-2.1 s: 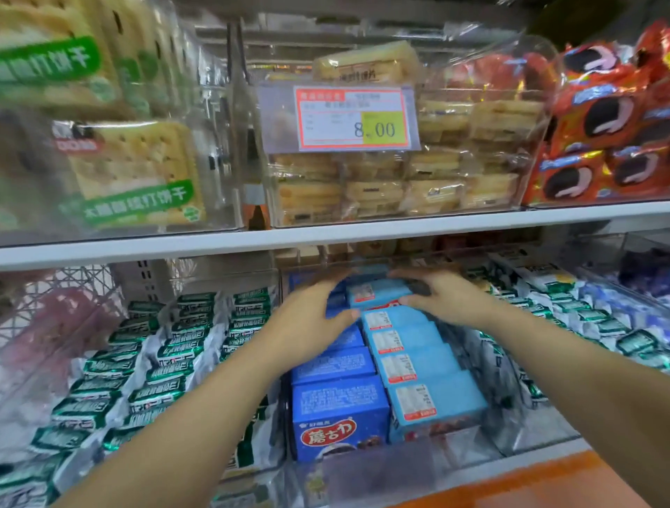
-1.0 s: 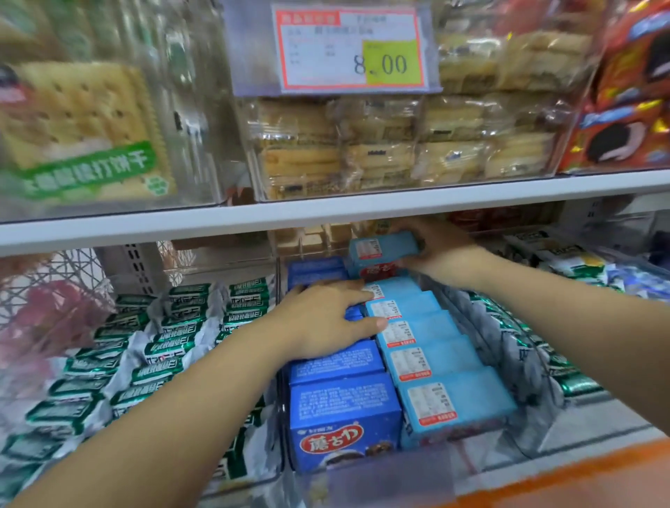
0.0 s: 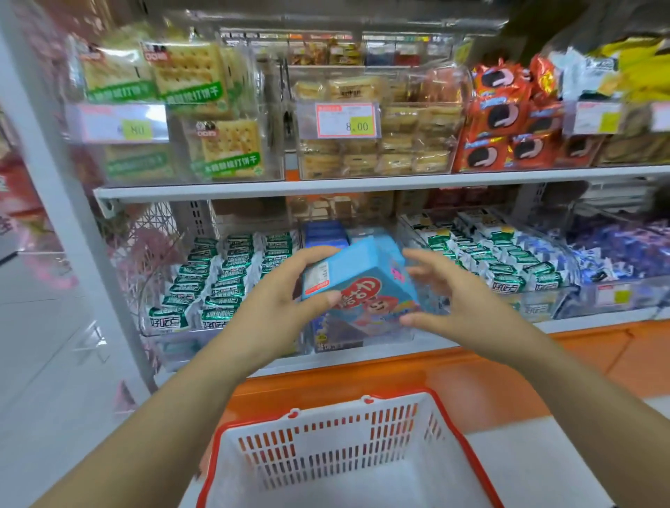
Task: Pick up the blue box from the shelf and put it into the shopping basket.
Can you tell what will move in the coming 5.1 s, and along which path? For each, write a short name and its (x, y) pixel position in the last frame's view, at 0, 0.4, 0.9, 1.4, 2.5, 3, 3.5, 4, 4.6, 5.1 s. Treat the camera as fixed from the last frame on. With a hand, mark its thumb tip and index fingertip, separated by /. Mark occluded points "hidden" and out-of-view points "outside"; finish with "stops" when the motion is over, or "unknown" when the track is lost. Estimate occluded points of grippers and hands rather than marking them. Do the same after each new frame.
light blue snack box: (359, 287) (359, 300) (371, 307) (370, 333) (375, 271) (371, 283) (357, 280) (366, 301) (395, 235) (364, 223)
left hand: (337, 292)/(345, 254) (311, 292)/(321, 281) (319, 293)/(331, 306) (355, 315)/(350, 274) (329, 309)/(323, 275) (341, 296)/(329, 249) (316, 274)/(309, 257) (319, 286)/(321, 293) (314, 271)/(319, 250) (312, 248)/(318, 237)
right hand: (395, 317)/(395, 255) (409, 289)/(408, 266) (423, 272)/(409, 282) (389, 306)/(386, 259) (428, 288)/(417, 265) (411, 294)/(405, 273) (411, 287)/(395, 283) (412, 279)/(401, 292) (419, 261)/(420, 228) (382, 230)/(379, 216)

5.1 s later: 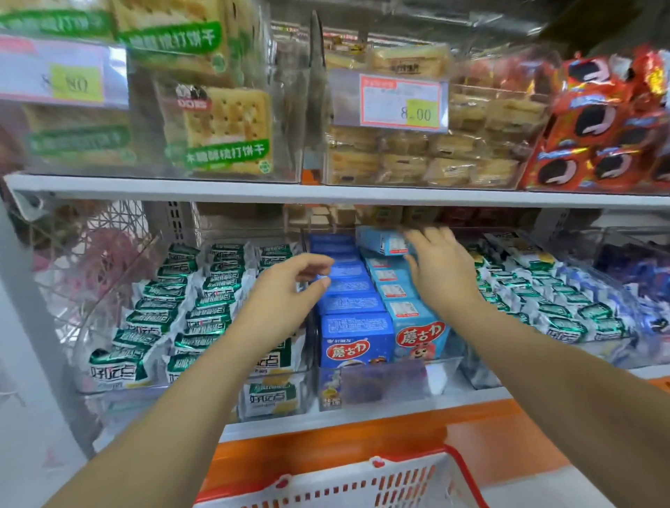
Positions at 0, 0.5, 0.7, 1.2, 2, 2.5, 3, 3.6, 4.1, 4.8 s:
light blue snack box: (385, 242) (374, 232) (377, 239) stops
dark blue snack box: (357, 346) (357, 346) (357, 346) (357, 346) (357, 346) (357, 340) (385, 309) (447, 379) (446, 429) (447, 410)
left hand: (328, 275)/(337, 262) (325, 281)/(332, 264) (328, 285)/(335, 266) (352, 324)/(346, 286) (350, 326)/(348, 292) (350, 321)/(347, 291) (363, 290)/(358, 265) (389, 415)/(400, 364) (415, 427)/(428, 431) (406, 445)/(431, 370)
right hand: (412, 254)/(408, 235) (397, 239)/(379, 212) (383, 250)/(376, 230) (412, 327)/(389, 273) (428, 357)/(418, 296) (364, 346)/(354, 297) (398, 287)/(384, 247) (522, 419)/(539, 345) (517, 358)/(499, 351) (487, 415)/(484, 355)

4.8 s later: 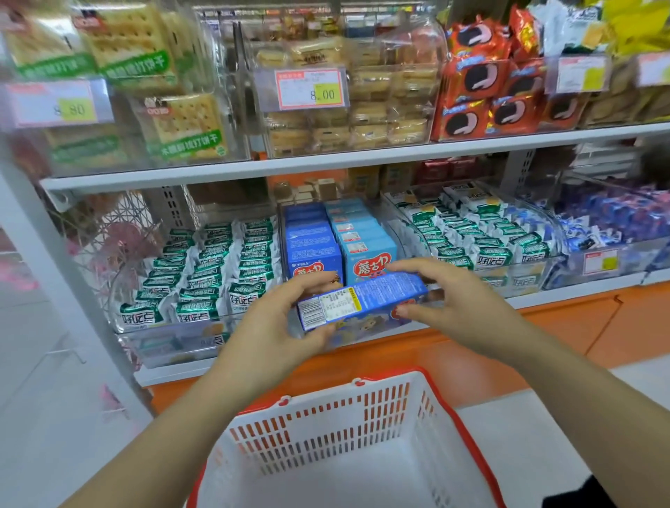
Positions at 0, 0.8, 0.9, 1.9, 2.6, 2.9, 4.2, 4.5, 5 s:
dark blue snack box: (361, 304) (341, 281) (346, 283) (350, 286) (345, 273) (347, 257) (301, 278) (301, 280) (312, 297)
left hand: (331, 327)/(339, 274) (305, 283)/(294, 247) (301, 278)/(297, 262) (305, 292)/(295, 256) (285, 271)/(307, 285) (298, 277)/(309, 273) (274, 306)/(289, 283) (287, 308)/(285, 260) (292, 308)/(288, 261)
right hand: (392, 306)/(382, 263) (388, 300)/(382, 283) (395, 282)/(384, 283) (392, 300)/(389, 250) (396, 277)/(388, 236) (399, 251)/(392, 232) (319, 276)/(308, 261) (318, 272)/(310, 263) (325, 258)/(322, 244)

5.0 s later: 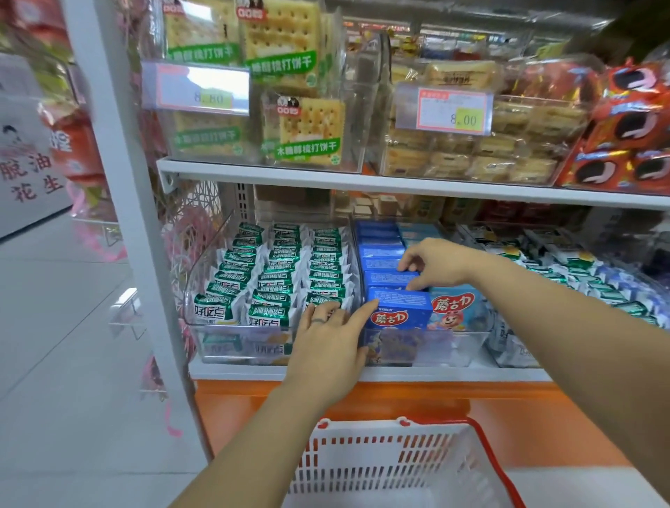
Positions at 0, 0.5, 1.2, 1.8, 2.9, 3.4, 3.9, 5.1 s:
dark blue snack box: (392, 280) (408, 258) (447, 287) (460, 298) (456, 291) (466, 315) (437, 303) (400, 270)
left hand: (369, 335)/(374, 284) (370, 337)/(373, 285) (384, 298)/(388, 269) (393, 279)/(409, 302) (434, 299)/(428, 263) (434, 323)/(430, 282) (397, 321)/(412, 291) (369, 283)/(371, 255)
right hand: (404, 287)/(399, 269) (420, 253)/(419, 230) (509, 301)/(519, 268) (541, 273)/(529, 254) (536, 273)/(508, 289) (517, 296)/(514, 276) (506, 327)/(505, 281) (419, 270)/(409, 237)

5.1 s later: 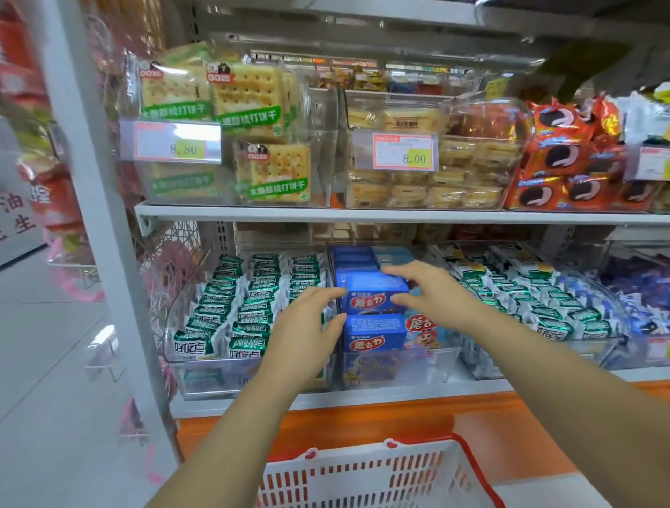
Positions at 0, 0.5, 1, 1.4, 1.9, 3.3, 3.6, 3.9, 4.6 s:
dark blue snack box: (375, 293) (372, 308) stops
dark blue snack box: (364, 285) (364, 285) (362, 289) (373, 266) (446, 290) (438, 333) (422, 319) (467, 354) (429, 333)
left hand: (343, 309)/(344, 282) (359, 317)/(363, 300) (358, 318)/(363, 302) (358, 317)/(361, 299) (375, 309)/(353, 277) (367, 316)/(379, 334) (374, 302)/(359, 300) (451, 359)/(424, 312) (367, 341)/(380, 303)
right hand: (390, 292)/(379, 262) (380, 284)/(373, 277) (370, 299)/(371, 286) (390, 262)/(388, 242) (459, 296)/(461, 262) (479, 295)/(468, 293) (470, 316)/(462, 299) (446, 354)/(439, 287) (479, 354)/(456, 293)

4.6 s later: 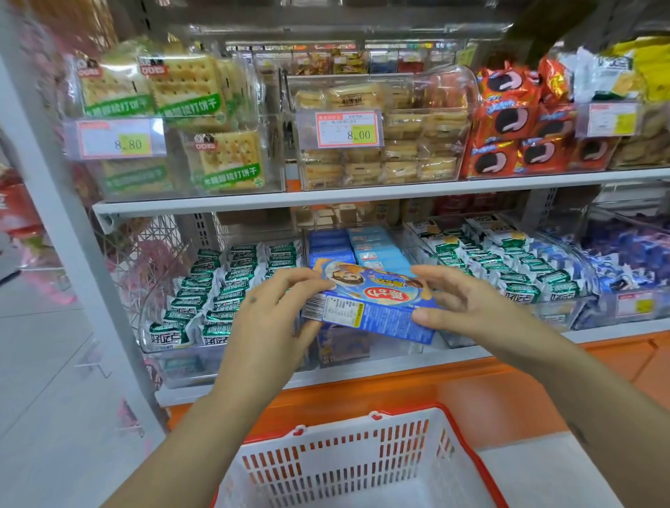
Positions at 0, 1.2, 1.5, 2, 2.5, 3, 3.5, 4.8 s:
dark blue snack box: (368, 300) (358, 299) (356, 296) (354, 241) (339, 258) (329, 270) (329, 270) hidden
dark blue snack box: (329, 252) (329, 252) (329, 252) (329, 252) (329, 252) (329, 252) (331, 257) (378, 312)
left hand: (322, 315)/(328, 277) (333, 288)/(315, 230) (307, 284)/(297, 246) (293, 290)/(296, 268) (322, 274)/(315, 240) (334, 297)/(326, 269) (333, 299)/(326, 271) (357, 307)/(357, 270)
right hand: (419, 316)/(404, 263) (400, 322)/(394, 299) (400, 311)/(403, 264) (387, 254)/(380, 218) (349, 255)/(334, 230) (342, 253)/(334, 245) (336, 262)/(336, 248) (397, 304)/(401, 270)

